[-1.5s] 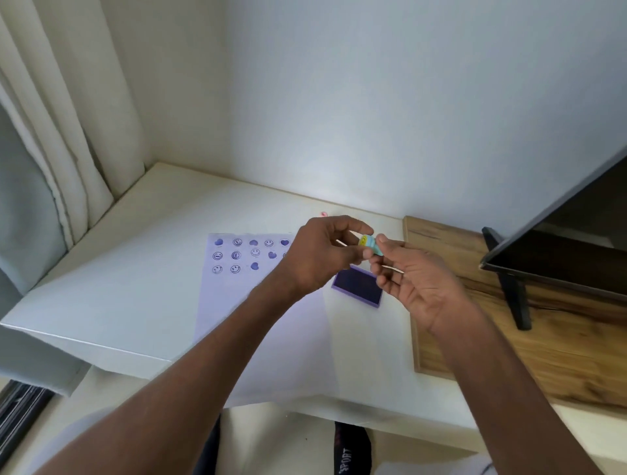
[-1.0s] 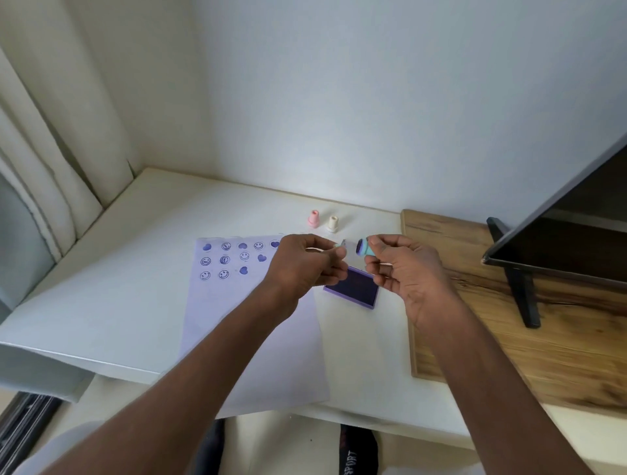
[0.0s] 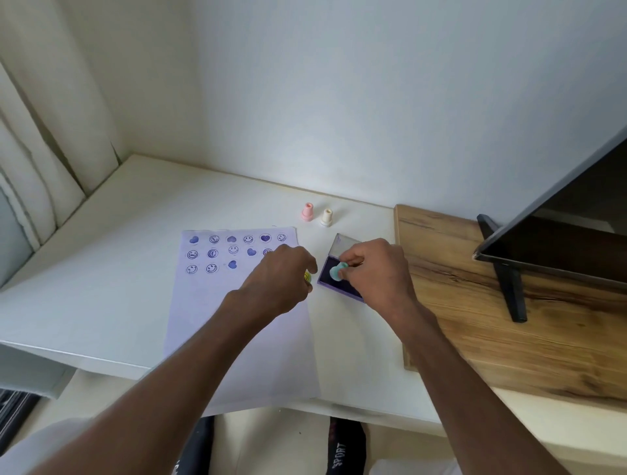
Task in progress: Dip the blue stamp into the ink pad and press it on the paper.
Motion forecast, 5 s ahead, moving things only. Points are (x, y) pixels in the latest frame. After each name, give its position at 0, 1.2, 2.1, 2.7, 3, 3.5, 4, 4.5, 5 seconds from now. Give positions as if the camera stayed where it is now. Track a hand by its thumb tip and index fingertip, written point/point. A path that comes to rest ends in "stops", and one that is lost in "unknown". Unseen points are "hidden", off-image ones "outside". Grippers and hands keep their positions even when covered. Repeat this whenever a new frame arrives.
small blue stamp: (339, 271) (338, 270) (353, 198) (255, 233) (248, 252) (253, 257) (251, 262) stops
yellow stamp cap: (308, 277) (309, 276) (286, 250) hidden hidden hidden hidden hidden hidden
left hand: (303, 284)/(314, 266) (300, 281)/(319, 267) (281, 258)/(289, 251) (187, 289)/(193, 278) (191, 296)/(213, 270) (193, 296)/(222, 268) (190, 299)/(220, 272) (187, 300)/(217, 275) (185, 300)/(218, 275)
right hand: (340, 269)/(344, 255) (333, 270)/(343, 260) (345, 205)/(333, 198) (259, 234)/(253, 228) (256, 255)/(250, 244) (256, 259)/(251, 246) (251, 261)/(248, 250) (246, 261)/(246, 248) (246, 261)/(245, 245)

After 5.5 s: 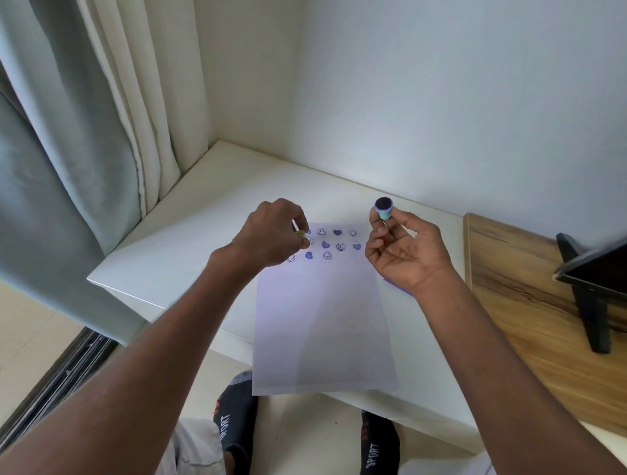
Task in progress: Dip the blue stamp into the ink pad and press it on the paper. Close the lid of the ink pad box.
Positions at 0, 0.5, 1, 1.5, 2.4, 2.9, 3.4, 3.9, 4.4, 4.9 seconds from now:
small blue stamp: (384, 209) (380, 217) (374, 221) (371, 223) (363, 227) (367, 210) (349, 201) stops
yellow stamp cap: (302, 234) (355, 211) (368, 220) (366, 222) (357, 224) (365, 204) hidden hidden hidden hidden
left hand: (306, 240)/(306, 232) (354, 221)/(353, 212) (366, 223)/(362, 220) (365, 224)/(359, 222) (364, 235)/(356, 221) (326, 234)/(312, 212) (302, 289)/(284, 232) (302, 285)/(284, 228) (375, 273)/(365, 235) (406, 290)/(393, 262)
right hand: (385, 215)/(382, 216) (388, 220)/(380, 213) (382, 224)/(379, 212) (376, 224)/(375, 215) (368, 237)/(363, 226) (371, 213)/(370, 213) (355, 198)/(350, 190) (357, 203)/(351, 175) (457, 258)/(458, 240) (442, 265)/(441, 242)

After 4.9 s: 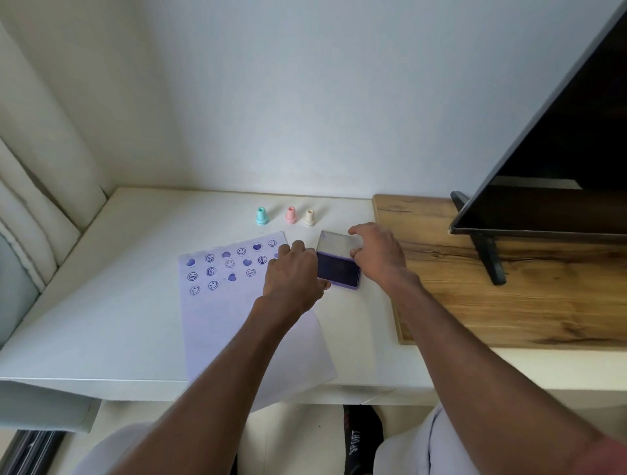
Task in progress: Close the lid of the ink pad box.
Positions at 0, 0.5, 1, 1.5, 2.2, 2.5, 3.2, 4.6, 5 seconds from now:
clear ink pad lid: (339, 245) (342, 241) (338, 244) (338, 244) (335, 226) (329, 241) (331, 272) (322, 266) (323, 263)
left hand: (327, 282)/(311, 260) (328, 278)/(312, 262) (331, 285)/(314, 256) (329, 290)/(313, 251) (313, 226)/(309, 245) (308, 240)/(307, 247) (297, 271)/(306, 263) (304, 274)/(309, 261) (307, 271)/(309, 266)
right hand: (357, 250)/(352, 229) (353, 249)/(358, 234) (349, 254)/(351, 235) (356, 250)/(358, 232) (354, 232)/(349, 228) (340, 246)/(336, 239) (334, 293)/(342, 257) (337, 277)/(330, 248) (332, 271)/(329, 250)

